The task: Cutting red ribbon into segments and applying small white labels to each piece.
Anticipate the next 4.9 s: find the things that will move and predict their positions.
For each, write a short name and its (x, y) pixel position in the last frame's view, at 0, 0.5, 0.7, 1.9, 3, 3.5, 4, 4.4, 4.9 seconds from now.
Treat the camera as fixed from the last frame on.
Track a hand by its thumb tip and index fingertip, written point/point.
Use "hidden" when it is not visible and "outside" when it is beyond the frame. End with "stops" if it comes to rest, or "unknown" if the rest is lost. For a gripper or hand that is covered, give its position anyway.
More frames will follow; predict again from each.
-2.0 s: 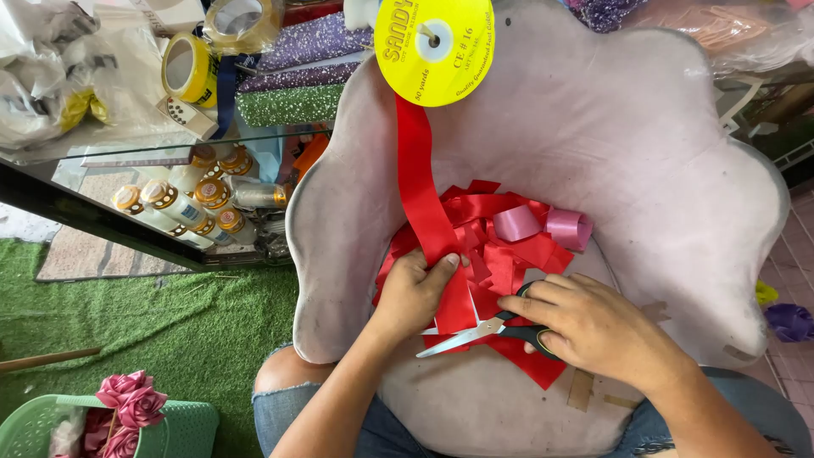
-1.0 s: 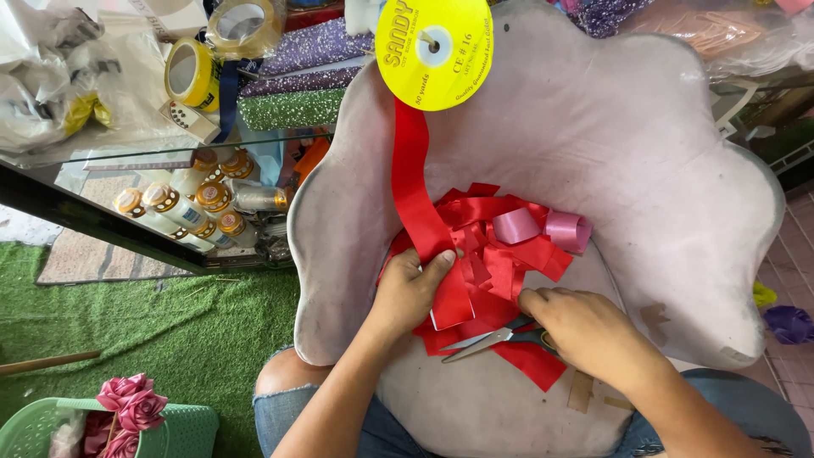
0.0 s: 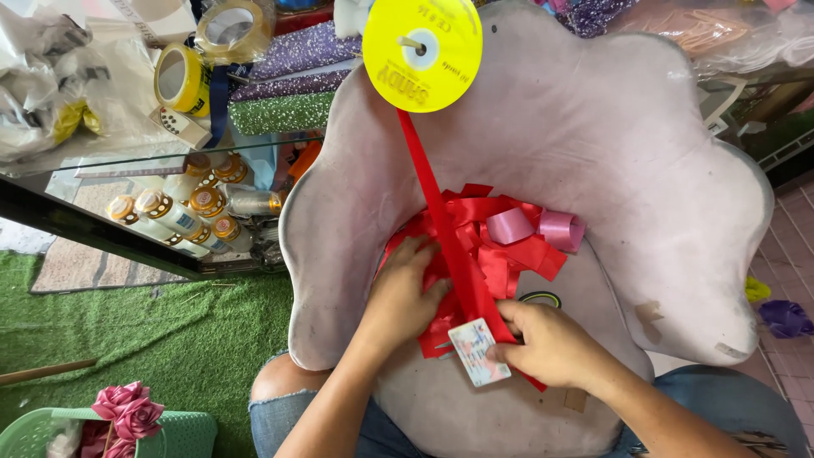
black-handled scissors: (532, 303) (532, 303) (532, 303) (532, 303) (532, 303) (532, 303) (532, 303) (500, 329) (501, 321)
small white printed card: (480, 352) (475, 314) (472, 314) (469, 312) (480, 284) (492, 284) (471, 311) (472, 305) (463, 297)
long red satin ribbon: (440, 219) (430, 216) (432, 215) (436, 214) (434, 198) (443, 197) (421, 210) (413, 212) (406, 212)
left hand: (446, 281)/(443, 244) (424, 259)/(508, 271) (485, 290)/(496, 261) (473, 281)/(488, 261) (491, 294)/(522, 307) (505, 304)/(490, 328) (461, 270)/(483, 283) (453, 251)/(472, 279) (437, 249)/(466, 269)
right hand: (490, 356)/(485, 338) (487, 317)/(473, 307) (487, 314)/(471, 316) (475, 328)/(464, 340) (523, 275)/(510, 263) (505, 287)/(513, 316) (476, 313)/(464, 331) (535, 325)/(517, 301) (547, 322)/(514, 314)

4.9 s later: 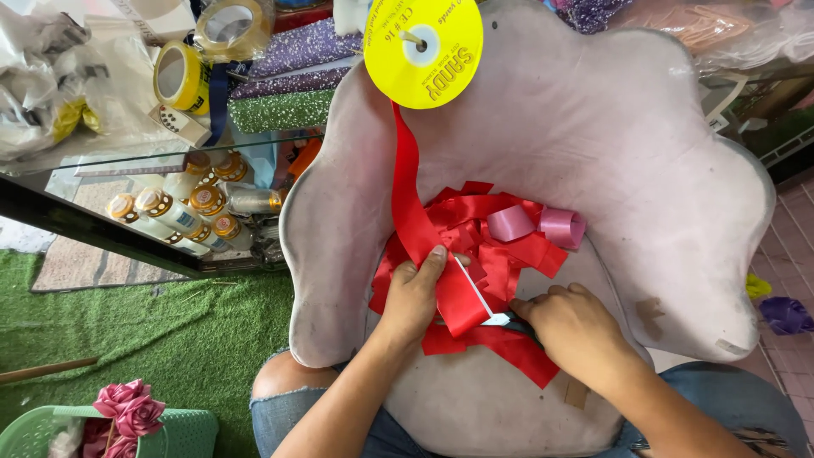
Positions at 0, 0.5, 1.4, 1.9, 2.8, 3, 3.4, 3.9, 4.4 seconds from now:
black-handled scissors: (504, 319) (528, 288) (495, 323) (488, 332) (484, 334) (479, 336) stops
small white printed card: (466, 295) (452, 289) (458, 304) (450, 309) (444, 311) (450, 310) stops
left hand: (440, 247)/(468, 268) (433, 241)/(459, 262) (450, 254)/(473, 287) (445, 254)/(467, 283) (437, 250)/(457, 280) stops
right hand: (549, 320)/(516, 313) (587, 304)/(543, 263) (553, 320)/(500, 296) (550, 335)/(501, 308) (543, 337)/(501, 315) (539, 350)/(495, 315) (537, 348)/(497, 322) stops

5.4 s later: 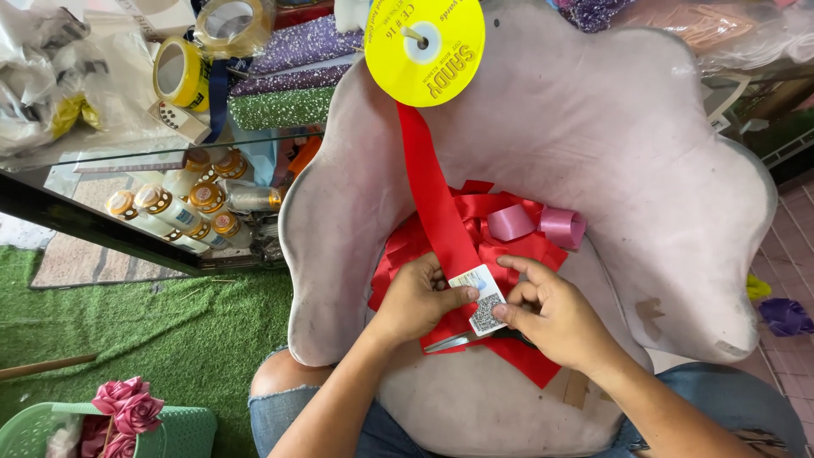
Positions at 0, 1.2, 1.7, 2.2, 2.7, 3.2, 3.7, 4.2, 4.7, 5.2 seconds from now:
black-handled scissors: (473, 336) (473, 336) (473, 336) (473, 336) (473, 336) (473, 336) (473, 336) (496, 330) (508, 324) (532, 291)
small white printed card: (480, 300) (482, 310) (477, 311) (498, 325) (478, 280) (486, 289) (464, 311) (453, 306) (445, 290) (438, 288)
long red satin ribbon: (432, 197) (442, 209) (440, 208) (440, 210) (434, 190) (442, 194) (430, 203) (426, 205) (414, 197) (411, 199)
left hand: (477, 297)/(471, 277) (493, 276)/(505, 289) (475, 278)/(496, 264) (478, 344)/(500, 273) (493, 294)/(522, 329) (491, 285)/(472, 322) (459, 263)/(485, 269) (444, 252)/(475, 263) (434, 240)/(458, 250) (431, 239)/(457, 254)
right hand: (500, 310)/(495, 259) (488, 317)/(487, 315) (483, 318)/(478, 318) (500, 316)/(502, 326) (520, 273)/(509, 266) (503, 286)/(502, 309) (481, 306)/(460, 325) (537, 323)/(520, 310) (555, 322)/(516, 303) (591, 302)/(545, 270)

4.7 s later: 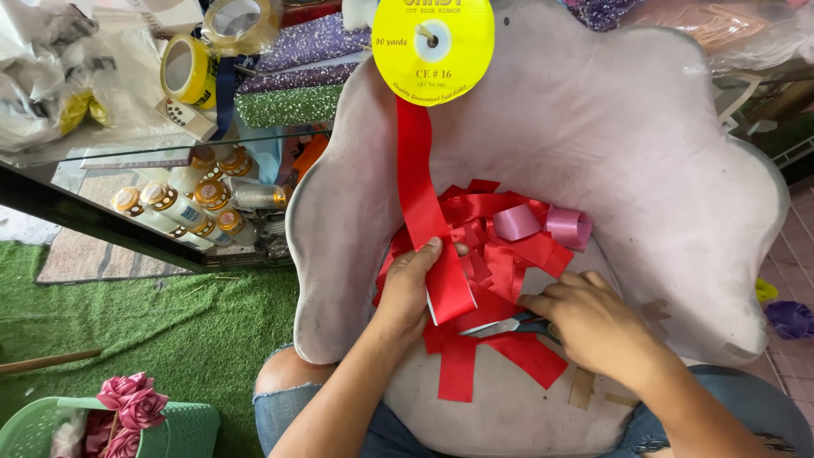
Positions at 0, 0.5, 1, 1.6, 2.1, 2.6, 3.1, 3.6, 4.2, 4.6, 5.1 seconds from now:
black-handled scissors: (511, 324) (538, 291) (512, 312) (496, 318) (484, 330) (488, 326) (483, 332) (482, 334) (519, 314) (503, 312) (518, 303)
small white printed card: (449, 290) (442, 289) (449, 298) (446, 302) (446, 308) (444, 304) (455, 307) (455, 308) (456, 293) (471, 323) (499, 323)
long red satin ribbon: (418, 197) (415, 199) (428, 200) (423, 196) (421, 198) (424, 195) (425, 200) (425, 200) (421, 201) (434, 202) (457, 207)
left hand: (438, 240)/(462, 250) (435, 240)/(461, 254) (448, 249)/(424, 282) (444, 250)/(469, 275) (441, 255)/(422, 289) (438, 248)/(460, 272) (449, 255)/(472, 276) (450, 253)/(473, 276) (455, 246)/(460, 284) (475, 272)/(471, 271) (484, 288)/(478, 271)
right hand: (559, 323)/(519, 304) (595, 303)/(550, 270) (563, 317)/(515, 289) (550, 325)/(505, 296) (539, 342)/(497, 312) (540, 340)/(503, 312) (538, 343)/(499, 311) (525, 353)/(499, 325) (566, 329)/(542, 294) (527, 327)/(514, 314) (496, 315)/(486, 283)

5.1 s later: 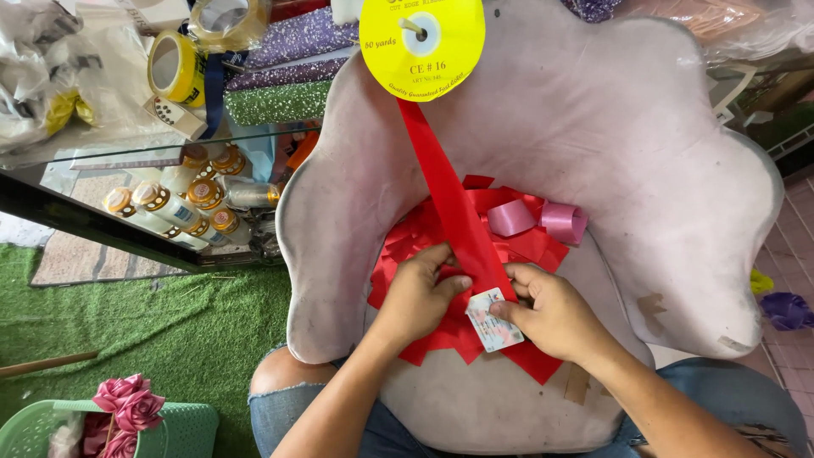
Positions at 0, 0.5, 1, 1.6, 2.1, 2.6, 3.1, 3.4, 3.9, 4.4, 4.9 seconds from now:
black-handled scissors: (513, 300) (531, 289) (531, 289) (531, 289) (531, 289) (531, 289) (531, 289) (531, 289) (531, 289) (492, 308) (505, 299)
small white printed card: (495, 319) (493, 325) (478, 302) (477, 305) (485, 320) (501, 307) (481, 282) (483, 296) (466, 309) (456, 294) (445, 290)
long red satin ribbon: (452, 204) (441, 211) (446, 200) (438, 203) (428, 204) (439, 205) (439, 188) (434, 197) (418, 202) (403, 196) (397, 194)
left hand: (479, 285)/(474, 268) (453, 273)/(459, 288) (484, 275)/(509, 271) (482, 279)/(500, 262) (482, 306)/(484, 296) (475, 314)/(468, 311) (497, 293)/(528, 312) (495, 282)/(484, 284) (460, 248)/(471, 279) (440, 245)/(462, 255) (435, 237)/(446, 255)
right hand: (492, 312)/(482, 280) (496, 310)/(495, 313) (489, 301)/(475, 327) (484, 314)/(467, 322) (484, 323)/(488, 344) (513, 272)/(511, 325) (496, 280)/(499, 312) (492, 296)/(488, 314) (488, 289)/(466, 315) (541, 319)/(518, 291) (547, 315)/(519, 280)

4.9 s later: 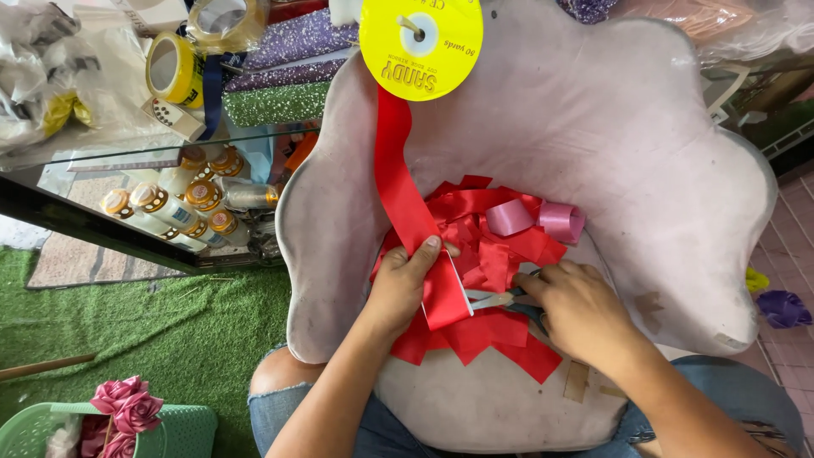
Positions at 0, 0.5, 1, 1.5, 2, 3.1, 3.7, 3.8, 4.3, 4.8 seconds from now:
black-handled scissors: (506, 299) (531, 293) (526, 299) (500, 313) (487, 322) (487, 314) (481, 320) (481, 320) (483, 335) (499, 311)
small white printed card: (446, 290) (443, 291) (450, 293) (451, 300) (444, 306) (440, 294) (448, 296) (448, 296) (446, 294) (454, 308)
long red satin ribbon: (399, 195) (401, 193) (407, 191) (415, 193) (420, 195) (399, 194) (405, 195) (405, 196) (403, 193) (406, 201)
left hand: (436, 237)/(448, 255) (437, 241)/(455, 261) (445, 245)/(459, 267) (447, 249)/(460, 272) (445, 252)/(456, 280) (441, 241)/(442, 280) (441, 249)/(441, 283) (441, 248)/(441, 282) (440, 243)/(422, 278) (471, 258)/(469, 266)
right hand: (549, 314)/(520, 280) (586, 303)/(541, 268) (581, 305)/(534, 273) (554, 310)/(506, 287) (541, 326)/(495, 299) (518, 328)/(501, 294) (507, 341)/(494, 298) (507, 341)/(494, 300) (531, 336)/(498, 317) (539, 317)/(532, 309)

